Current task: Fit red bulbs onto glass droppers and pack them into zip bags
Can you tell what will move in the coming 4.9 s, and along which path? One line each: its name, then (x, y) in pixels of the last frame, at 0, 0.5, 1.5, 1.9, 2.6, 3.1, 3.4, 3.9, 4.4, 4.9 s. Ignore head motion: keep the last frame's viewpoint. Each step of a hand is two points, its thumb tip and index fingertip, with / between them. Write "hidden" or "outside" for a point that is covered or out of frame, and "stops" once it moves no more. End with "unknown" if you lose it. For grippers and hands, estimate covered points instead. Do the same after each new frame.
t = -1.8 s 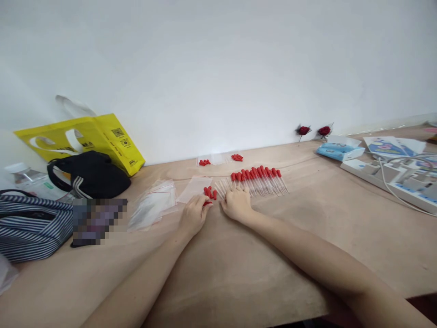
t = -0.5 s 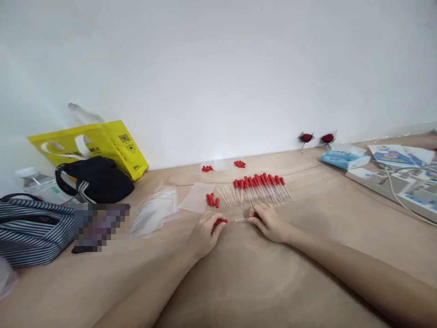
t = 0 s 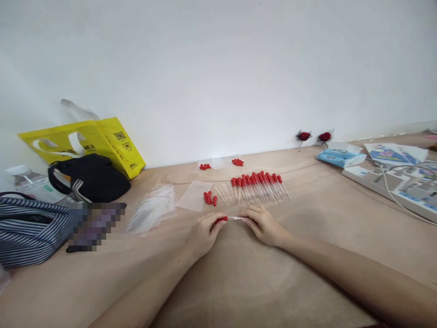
red rubber bulb: (221, 220) (219, 223) (221, 234) (220, 230) (244, 184) (241, 184) (240, 182) hidden hidden hidden
glass dropper tube: (238, 219) (235, 224) (236, 230) (234, 228) (250, 194) (244, 194) (242, 194) hidden hidden hidden
left hand: (224, 221)/(228, 219) (225, 223)/(227, 225) (229, 233)/(229, 236) (227, 230)/(228, 231) (217, 220)/(214, 209) (217, 222)/(217, 219) (218, 222)/(217, 219) (216, 220)/(215, 214) (207, 195)/(207, 193) (210, 193)/(209, 189)
right hand: (244, 220)/(238, 220) (241, 229)/(237, 230) (240, 228)/(238, 233) (238, 227)/(236, 231) (250, 196)/(249, 195) (243, 194)/(241, 193) (245, 191)/(243, 187) (238, 192)/(237, 192) (229, 192)/(233, 194) (235, 196)/(239, 200)

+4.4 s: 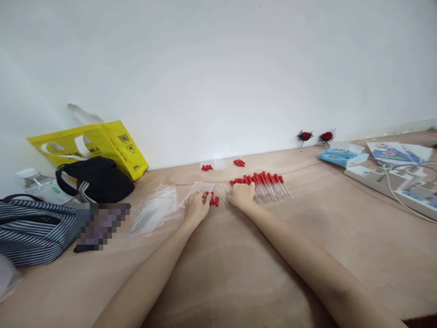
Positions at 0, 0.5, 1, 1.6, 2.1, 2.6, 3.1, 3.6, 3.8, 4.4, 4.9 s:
red rubber bulb: (207, 195) (212, 193) (223, 219) (225, 225) (224, 221) (220, 223) (225, 232) (225, 235) (225, 235) (223, 232) (232, 194)
glass dropper tube: (229, 194) (236, 194) (247, 221) (245, 222) (240, 220) (237, 225) (240, 228) (239, 231) (239, 231) (237, 228) (241, 203)
left hand: (209, 195)/(209, 193) (213, 193)/(212, 190) (220, 220)/(223, 216) (226, 224)/(229, 225) (227, 224)/(230, 222) (226, 224)/(228, 225) (232, 231)/(233, 233) (233, 233)/(233, 238) (233, 233)/(234, 238) (231, 230)/(232, 233) (216, 218)/(211, 204)
right hand: (231, 192)/(235, 194) (237, 197)/(241, 200) (255, 223)/(255, 220) (248, 222)/(248, 223) (247, 223)/(248, 226) (243, 229)/(245, 233) (247, 228)/(247, 233) (245, 230)/(243, 234) (243, 229)/(243, 234) (241, 226)/(241, 233) (245, 207)/(240, 203)

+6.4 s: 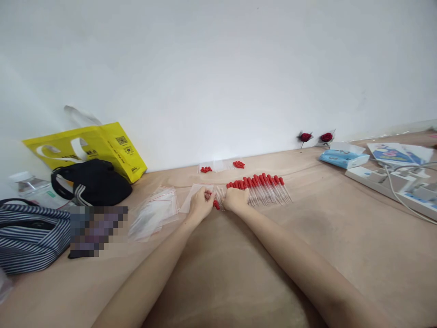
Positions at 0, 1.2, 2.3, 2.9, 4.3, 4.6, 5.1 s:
red rubber bulb: (208, 195) (223, 224) (222, 228) (226, 234) (228, 188) stops
glass dropper tube: (224, 195) (245, 221) (237, 228) (238, 231) (231, 199) stops
left hand: (214, 194)/(212, 197) (225, 226)/(228, 225) (228, 228)/(230, 230) (230, 234)/(233, 237) (215, 217)/(216, 213) (210, 197)/(210, 196) (214, 196)/(213, 202)
right hand: (222, 196)/(227, 199) (251, 219)/(252, 221) (244, 231)/(241, 233) (243, 230)/(238, 234) (231, 196)/(231, 198) (225, 199)/(229, 201) (231, 198)/(232, 199)

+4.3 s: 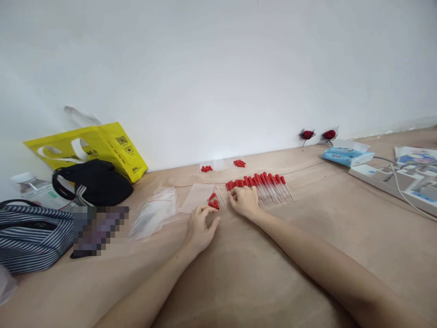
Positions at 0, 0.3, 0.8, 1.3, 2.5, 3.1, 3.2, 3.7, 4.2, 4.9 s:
red rubber bulb: (212, 197) (212, 195) (212, 194) (218, 188) (224, 223) (220, 226) (220, 227) (224, 238) (225, 237) (234, 189)
glass dropper tube: hidden (223, 196) (225, 197) (244, 218) (241, 220) (236, 225) (235, 226) (238, 233) (239, 232) (242, 200)
left hand: (215, 217)/(217, 212) (211, 197)/(211, 195) (214, 196)/(214, 201) (218, 192)/(218, 192) (225, 225)/(227, 224) (226, 226)/(229, 227) (225, 227)/(229, 229) (231, 236)/(232, 237) (233, 237)/(234, 237) (219, 222)/(213, 203)
right hand: (231, 196)/(232, 198) (226, 198)/(230, 200) (232, 198)/(233, 199) (259, 216)/(262, 219) (250, 221)/(249, 224) (244, 230)/(241, 232) (244, 231)/(240, 232) (248, 231)/(243, 234) (245, 231)/(243, 236) (245, 203)/(243, 204)

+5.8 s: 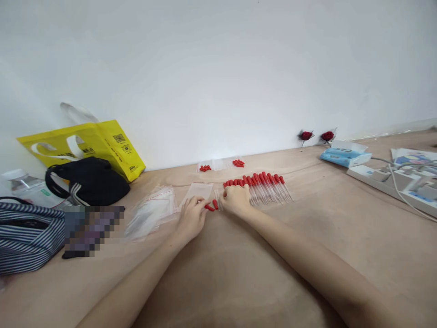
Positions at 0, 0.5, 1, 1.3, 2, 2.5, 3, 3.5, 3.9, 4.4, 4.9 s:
red rubber bulb: (210, 208) (212, 204) (220, 203) (222, 221) (223, 225) (223, 222) (220, 224) (222, 232) (223, 235) (221, 229) (236, 182)
glass dropper tube: (221, 199) (221, 196) (251, 211) (248, 209) (250, 215) (238, 219) (235, 224) (237, 230) (236, 232) (235, 227) (240, 193)
left hand: (206, 210)/(212, 205) (212, 205)/(215, 207) (218, 205)/(224, 207) (222, 224)/(228, 221) (226, 227)/(228, 227) (227, 225)/(229, 226) (225, 224)/(228, 228) (228, 231)/(230, 234) (230, 235)/(231, 239) (226, 230)/(229, 231) (216, 222)/(213, 206)
right hand: (223, 195)/(226, 198) (223, 198)/(224, 201) (261, 214)/(262, 218) (259, 216)/(250, 213) (251, 218)/(250, 212) (246, 222)/(239, 222) (242, 232)/(233, 230) (245, 230)/(239, 233) (241, 231)/(239, 236) (242, 230)/(237, 229) (241, 192)/(239, 189)

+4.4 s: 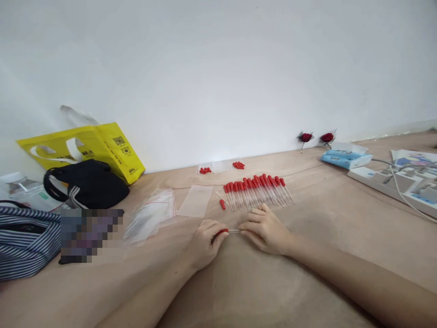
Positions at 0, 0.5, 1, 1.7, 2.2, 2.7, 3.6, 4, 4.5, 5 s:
red rubber bulb: (222, 232) (237, 184) (230, 187) hidden hidden hidden hidden hidden hidden hidden
glass dropper tube: (236, 231) (241, 195) (234, 198) hidden hidden hidden hidden hidden hidden hidden
red rubber bulb: (223, 204) (223, 204) (223, 204) (222, 201) (217, 209) (224, 228) (228, 223) (228, 222) (227, 230) (233, 240)
glass dropper tube: (221, 198) (221, 198) (221, 198) (223, 197) (227, 200) (249, 228) (244, 218) (243, 219) (240, 228) (245, 236)
left hand: (227, 233)/(230, 234) (216, 225)/(214, 208) (218, 227)/(218, 219) (220, 202)/(222, 202) (214, 212)/(214, 212) (224, 232)/(226, 225) (228, 226)/(233, 221) (229, 224)/(234, 221) (231, 230)/(233, 232) (236, 238)/(236, 243)
right hand: (243, 233)/(238, 232) (242, 194)/(239, 192) (231, 193)/(232, 195) (226, 200)/(227, 202) (243, 203)/(240, 204) (257, 225)/(258, 222) (249, 222)/(246, 224) (246, 225)/(244, 227) (246, 231)/(242, 234) (247, 233)/(245, 237)

